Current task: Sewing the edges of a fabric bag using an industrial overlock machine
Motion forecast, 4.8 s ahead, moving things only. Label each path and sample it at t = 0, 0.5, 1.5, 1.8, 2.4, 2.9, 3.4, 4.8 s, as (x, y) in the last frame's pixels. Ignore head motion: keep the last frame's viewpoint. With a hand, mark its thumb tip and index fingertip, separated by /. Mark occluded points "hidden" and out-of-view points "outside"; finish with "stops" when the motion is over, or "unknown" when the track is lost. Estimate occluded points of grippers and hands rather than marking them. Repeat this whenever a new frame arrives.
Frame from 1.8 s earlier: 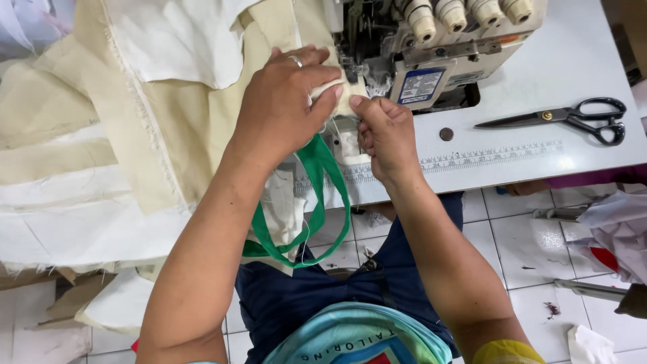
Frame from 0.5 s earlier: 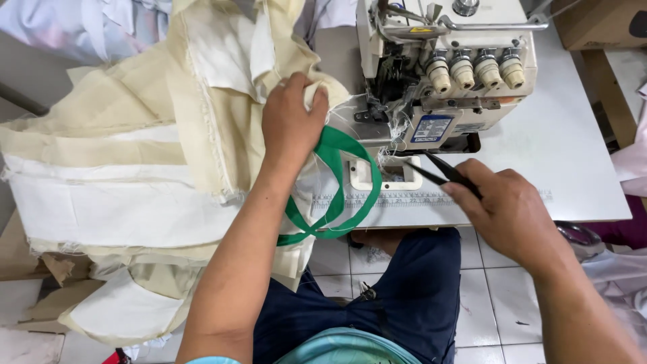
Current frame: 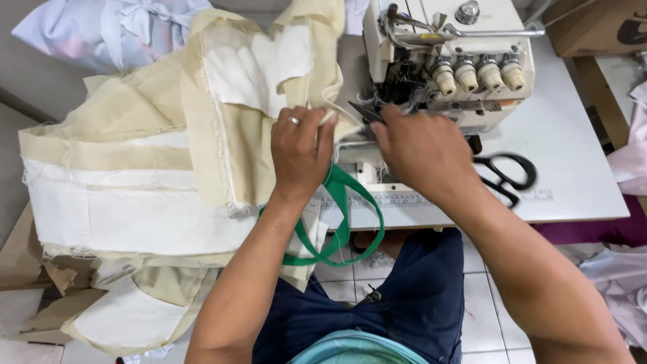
cream and white fabric bag with green handles: (258, 126) (270, 164) (211, 243) (207, 264) (226, 267) (265, 262) (270, 255) (259, 249)
black tailor's scissors: (445, 152) (534, 190) hidden hidden (470, 181) (470, 181) hidden (334, 300)
left hand: (334, 118)/(326, 119) (292, 237)/(297, 232) (154, 326)/(125, 295) (147, 312)/(135, 299) (162, 329)/(150, 330) (200, 288)/(219, 274) (212, 272)/(245, 251) (220, 258)/(204, 262)
right hand: (378, 128)/(398, 132) (486, 181)/(491, 168) (204, 186)/(266, 183) (197, 242)/(245, 239) (266, 212)/(307, 215) (462, 188)/(471, 161) (393, 260)/(396, 245) (218, 302)/(238, 291)

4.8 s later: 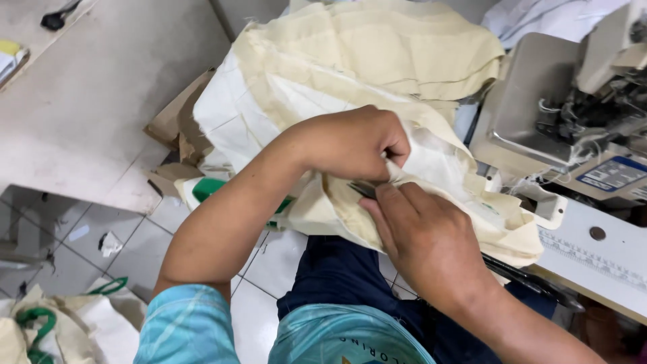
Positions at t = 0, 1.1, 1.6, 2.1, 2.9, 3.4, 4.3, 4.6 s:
cream and white fabric bag with green handles: (414, 180) (394, 189) (374, 186) (386, 93) (442, 169) (443, 161) (443, 129) (443, 143)
black tailor's scissors: (475, 253) outside stops
left hand: (373, 172)/(369, 166) (399, 135)/(345, 149) (307, 184)/(303, 182) unknown
right hand: (365, 202)/(383, 203) (426, 181)/(434, 170) (428, 146)/(450, 180) (392, 191)/(383, 169) (497, 240)/(495, 228) (514, 233)/(512, 227) (519, 205)/(516, 198) (514, 222)/(511, 214)

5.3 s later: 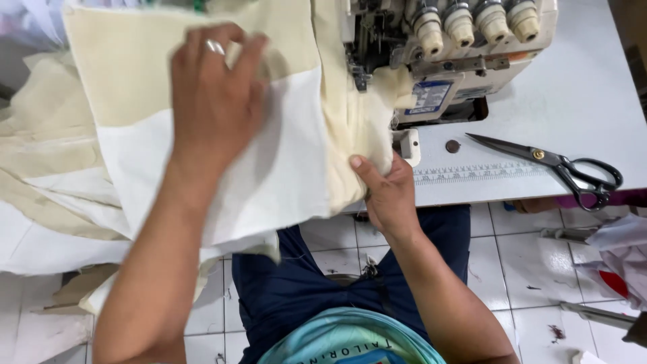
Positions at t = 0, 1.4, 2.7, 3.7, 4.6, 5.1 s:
cream and white fabric bag with green handles: (243, 106) (210, 97) (191, 102) (188, 99) (221, 139) (240, 157)
cream fabric offcut strip: hidden (400, 101) (401, 88) (391, 126) (393, 142) (393, 142)
left hand: (264, 85)/(265, 50) (355, 131)/(356, 123) (346, 84)/(344, 82) (329, 50)/(332, 37) (306, 52)/(297, 49) (281, 70)/(296, 54)
right hand: (352, 157)/(357, 137) (373, 121)/(369, 116) (386, 93)/(385, 115) (388, 155)/(392, 144) (288, 203)/(269, 191) (319, 165)/(310, 164)

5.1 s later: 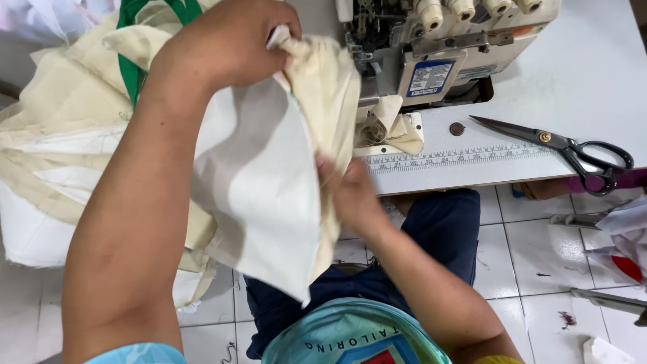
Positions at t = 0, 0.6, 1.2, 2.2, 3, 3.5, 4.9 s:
cream and white fabric bag with green handles: (243, 147) (237, 152) (231, 142) (229, 167) (210, 165) (198, 174) (251, 156)
black tailor's scissors: (555, 142) (555, 142) (555, 142) (555, 142) (494, 162) (463, 132) (523, 131)
left hand: (280, 57)/(294, 41) (279, 53)/(303, 39) (266, 44)/(283, 23) (278, 83)/(297, 62) (225, 81)/(239, 46) (240, 99)/(253, 63) (348, 69)/(349, 62)
right hand: (321, 152)/(312, 153) (322, 160)/(312, 153) (309, 131)/(300, 125) (315, 198)/(310, 192) (404, 126)/(420, 112) (369, 87)/(393, 102) (369, 137)/(372, 122)

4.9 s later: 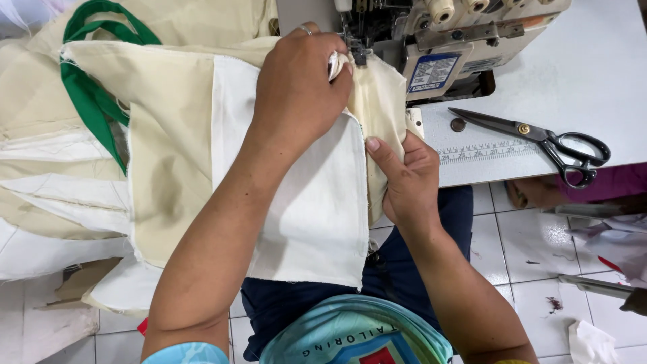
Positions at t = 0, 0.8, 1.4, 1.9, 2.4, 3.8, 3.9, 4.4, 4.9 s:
cream and white fabric bag with green handles: (243, 162) (248, 160) (240, 155) (237, 152) (236, 141) (225, 105) (228, 101) (217, 94) (203, 90)
left hand: (347, 66)/(349, 58) (336, 67)/(338, 49) (378, 133)/(351, 108) (365, 110)/(349, 99) (364, 90)/(344, 78) (341, 66)/(342, 44) (344, 88)/(344, 70) (335, 162)/(354, 137) (331, 140)/(356, 99)
right hand: (370, 140)/(373, 123) (373, 131)/(377, 116) (368, 172)/(374, 169) (374, 157)/(400, 170) (372, 147)/(390, 160) (370, 137)/(367, 119) (369, 132)/(365, 116) (370, 150)/(372, 141) (359, 137)/(351, 112)

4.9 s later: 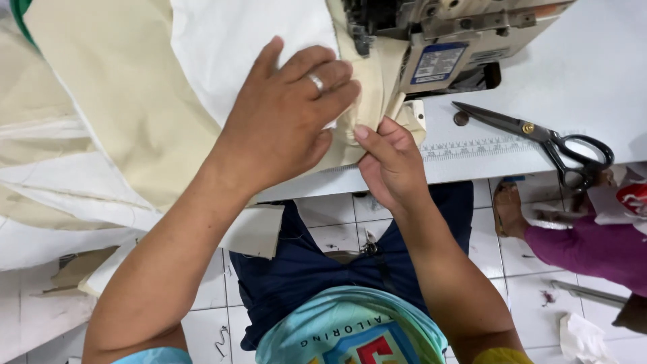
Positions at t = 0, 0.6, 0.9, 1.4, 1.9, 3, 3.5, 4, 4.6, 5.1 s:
cream and white fabric bag with green handles: (197, 81) (199, 88) (196, 83) (189, 77) (187, 73) (178, 68) (172, 60) (172, 64) (166, 87) (188, 115)
cream fabric offcut strip: hidden hidden hidden hidden hidden (397, 63) (392, 86) (389, 137) stops
left hand: (329, 135)/(356, 93) (336, 124)/(355, 96) (334, 120)/(357, 97) (325, 107)/(360, 82) (348, 105)/(347, 88) (341, 91)/(344, 31) (345, 59)/(332, 12) (333, 40)/(303, 11) (321, 46)/(277, 56) (339, 80)/(307, 55)
right hand: (358, 132)/(350, 106) (358, 130)/(353, 98) (360, 126)/(356, 98) (358, 115)/(356, 88) (378, 92)/(386, 106) (392, 70)/(388, 88) (381, 100)/(395, 117) (365, 182)/(384, 166) (262, 171)/(257, 173) (444, 174)/(454, 148)

